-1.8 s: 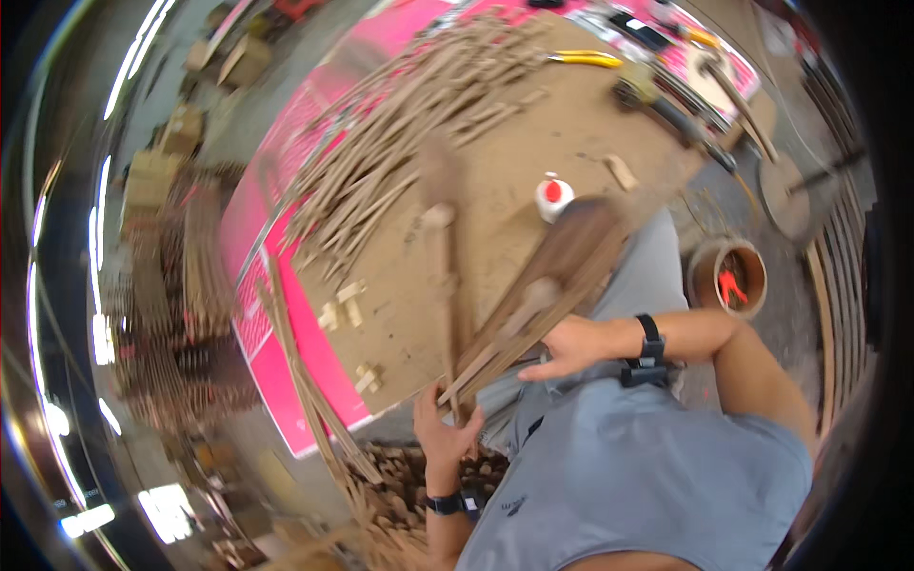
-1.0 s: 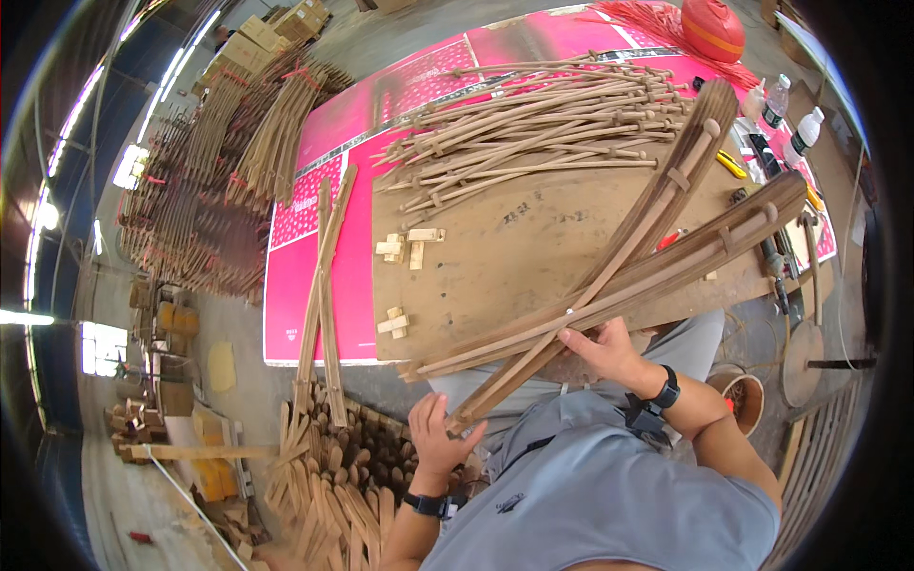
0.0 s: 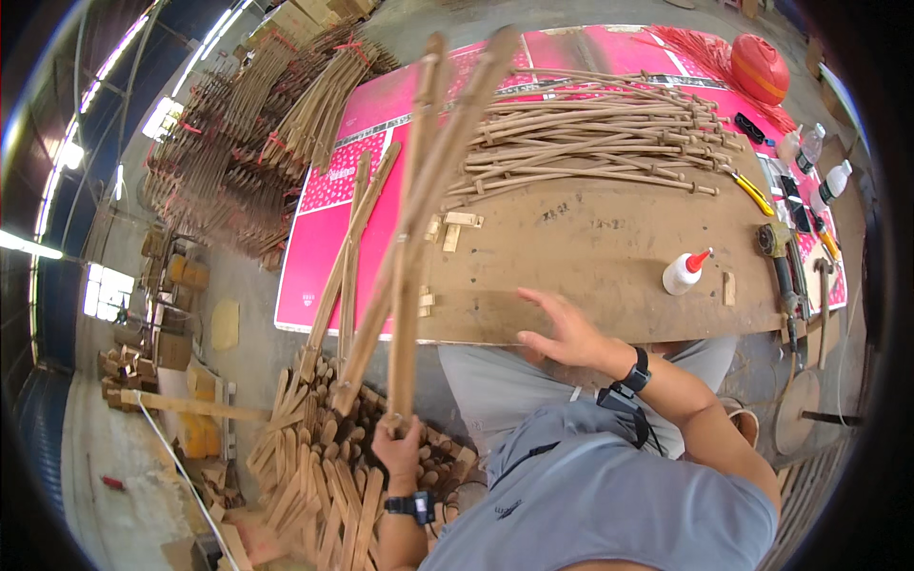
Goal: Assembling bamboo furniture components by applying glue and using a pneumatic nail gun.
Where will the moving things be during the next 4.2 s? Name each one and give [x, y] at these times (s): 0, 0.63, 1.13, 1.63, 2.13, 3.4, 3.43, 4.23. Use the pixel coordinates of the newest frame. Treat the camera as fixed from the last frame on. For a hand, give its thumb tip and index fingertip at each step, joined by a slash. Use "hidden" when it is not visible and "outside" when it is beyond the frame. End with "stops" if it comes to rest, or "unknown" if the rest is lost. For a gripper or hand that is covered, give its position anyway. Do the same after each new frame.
crossed bamboo frame with attached rods: [413, 228] [329, 248] [338, 249] [340, 250] [340, 252] [336, 268] stops
left hand: [412, 419]/[397, 418] [330, 364]/[312, 371] [334, 361]/[321, 366] [344, 363]/[328, 365] [348, 363]/[328, 362] [391, 474]/[375, 483] [393, 474]/[376, 482] [343, 395]/[325, 392]
right hand: [526, 337]/[525, 291] [569, 309]/[575, 284] [571, 309]/[575, 286] [576, 307]/[580, 286] [580, 304]/[582, 283] [602, 290]/[599, 270] [602, 289]/[600, 270] [557, 331]/[552, 307]

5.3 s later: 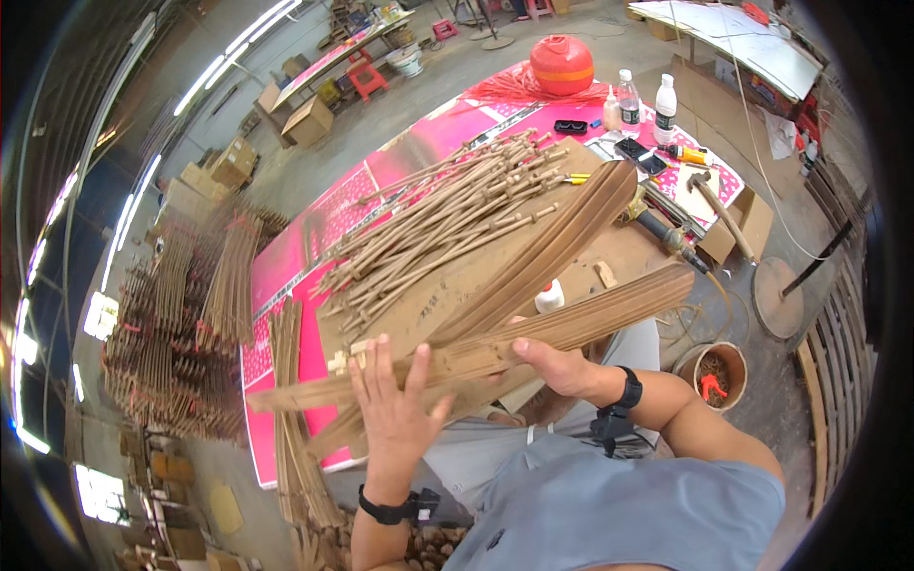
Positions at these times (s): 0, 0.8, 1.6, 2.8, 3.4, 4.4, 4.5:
crossed pair of flat bamboo slats: [486, 345] [486, 306] [473, 307] [427, 321] [417, 344] [503, 318] [493, 326]
white glue bottle with red nozzle: [548, 297] [548, 297] [548, 297] [548, 297] [548, 297] [532, 355] [530, 358]
left hand: [442, 395]/[424, 343] [480, 314]/[487, 271] [466, 323]/[466, 276] [415, 397]/[390, 355] [401, 402]/[382, 361] [498, 343]/[493, 301] [505, 346]/[491, 302]
right hand: [512, 345]/[485, 344] [385, 528]/[400, 506] [380, 539]/[399, 512] outside [557, 365]/[552, 324] [526, 375]/[526, 346] [527, 378]/[527, 349]

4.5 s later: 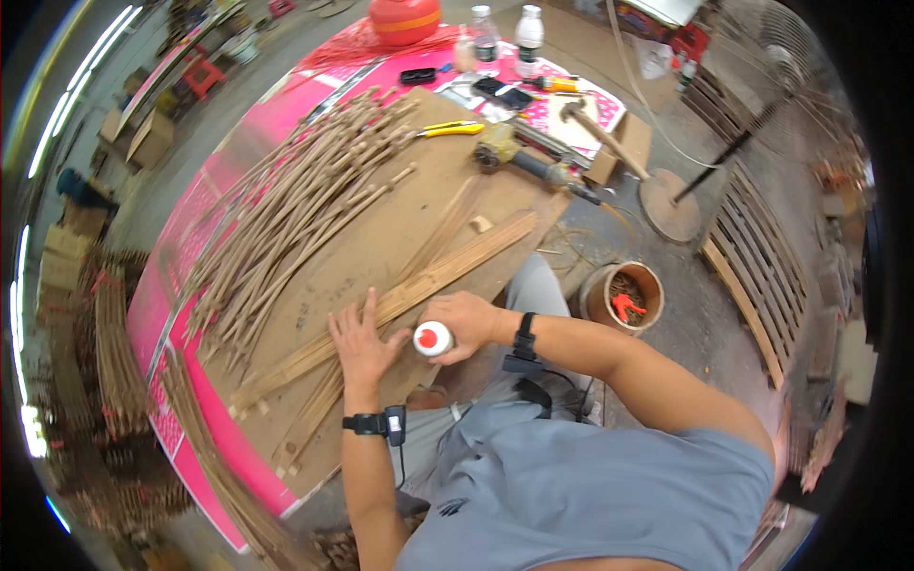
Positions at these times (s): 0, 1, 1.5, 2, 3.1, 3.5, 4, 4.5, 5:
crossed pair of flat bamboo slats: [383, 311] [387, 310] [393, 302] [380, 305] [395, 296] stops
white glue bottle with red nozzle: [433, 338] [449, 324] [449, 327] [448, 324] [445, 339] [441, 343] [431, 341] [435, 334] [445, 322]
thin bamboo rod with knobs: hidden hidden hidden hidden hidden [306, 194] [333, 232] [389, 290] [377, 316]
left hand: [402, 329]/[372, 289] [422, 324]/[377, 294] [412, 322]/[373, 294] [395, 329]/[360, 299] [275, 240]/[263, 227] [262, 235]/[256, 230] [284, 311]/[278, 299] [360, 350]/[351, 339] [381, 323]/[373, 314]
right hand: [437, 360]/[427, 329] [450, 346]/[443, 314] [449, 348]/[445, 315] [448, 346]/[444, 315] [444, 358]/[439, 328] [439, 364]/[433, 334] [433, 360]/[425, 329] [437, 358]/[429, 325] [445, 345]/[443, 313]

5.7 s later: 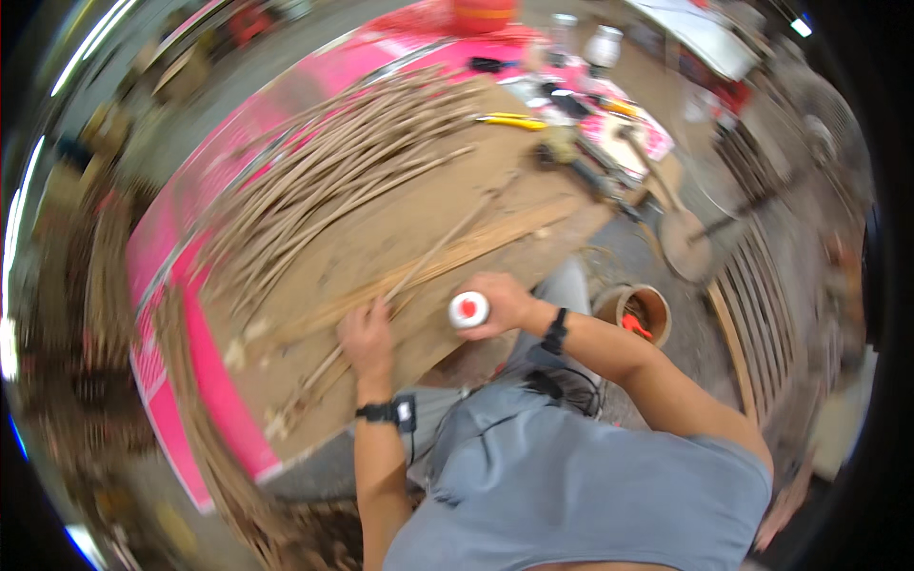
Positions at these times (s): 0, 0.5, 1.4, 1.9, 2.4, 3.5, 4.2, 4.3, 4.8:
white glue bottle with red nozzle: [468, 310] [459, 305] [453, 308] [545, 215] [548, 198] [537, 196] [535, 191] [532, 194] [486, 258]
thin bamboo rod with knobs: [404, 281] [415, 258] [411, 268] [409, 268] [411, 263] [407, 269] [409, 268] [408, 269] [405, 275]
left hand: [386, 312]/[382, 299] [371, 310]/[368, 300] [369, 318]/[367, 302] stops
right hand: [463, 332]/[460, 299] [455, 336]/[454, 292] [465, 287]/[434, 318] [536, 219]/[539, 209] [531, 205]/[555, 184] [520, 200]/[540, 186] [518, 198]/[541, 183] [516, 203]/[539, 186] [471, 278]/[489, 245]

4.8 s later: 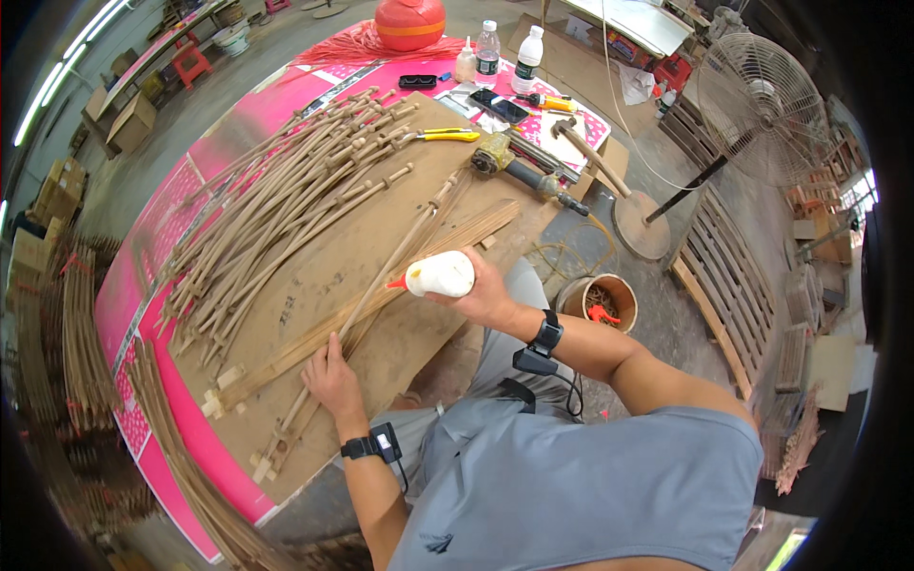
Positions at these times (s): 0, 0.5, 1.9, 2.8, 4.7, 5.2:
white glue bottle with red nozzle: [438, 276] [423, 287] [341, 386] [302, 427] [426, 312] [426, 312]
thin bamboo rod with knobs: [364, 303] [360, 313] [351, 319] [337, 317] [366, 297] [371, 291]
left hand: [334, 352]/[333, 335] [340, 350]/[339, 332] [361, 340]/[343, 318] [348, 319]/[336, 297] [332, 351]/[331, 338] [333, 354]/[332, 339]
right hand: [426, 297]/[441, 262] [416, 309]/[423, 268] [362, 393]/[351, 352] [331, 423]/[298, 403] [441, 305]/[425, 338] [499, 244]/[487, 275]

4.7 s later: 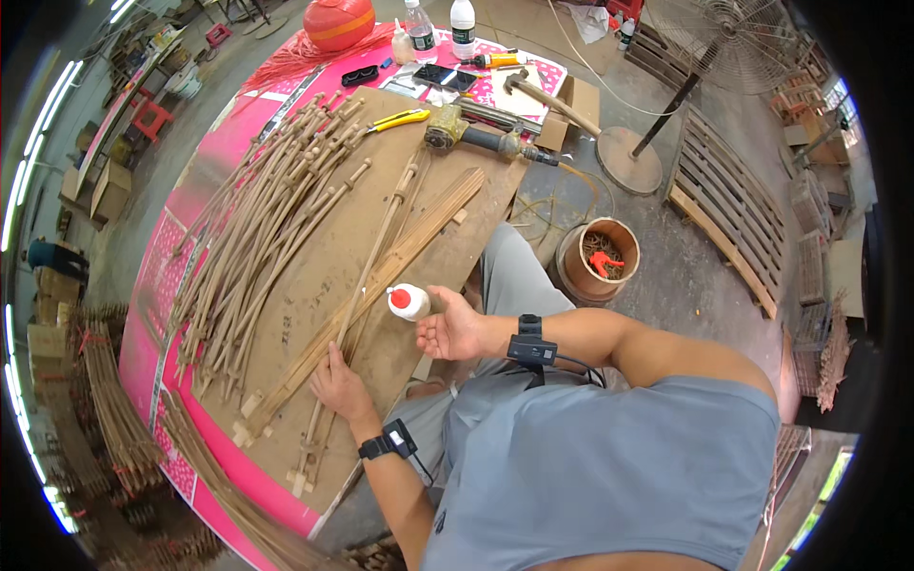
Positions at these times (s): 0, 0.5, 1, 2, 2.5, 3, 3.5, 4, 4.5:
thin bamboo rod with knobs: [357, 295] [361, 289] [363, 285] [365, 301] [365, 307] [363, 311] [364, 312] [362, 312] [358, 324]
pneumatic nail gun: [477, 137] [477, 137] [477, 137] [474, 125] [402, 190] [381, 239] [376, 246] [367, 257] [362, 264]
left hand: [338, 356]/[333, 344] [340, 357]/[335, 344] [341, 356]/[335, 343] [349, 355]/[341, 341] [353, 351]/[346, 340] [355, 349]/[347, 337] [354, 351]/[348, 337] [354, 351]/[349, 336] [358, 342]/[352, 329]
right hand: [429, 286]/[420, 322] [473, 212]/[468, 246] [464, 169]/[469, 161] [473, 134]/[475, 117] [405, 218]/[399, 197] [396, 260]/[397, 239] [392, 266]/[396, 244] [388, 277]/[388, 256] [383, 280]/[367, 266]

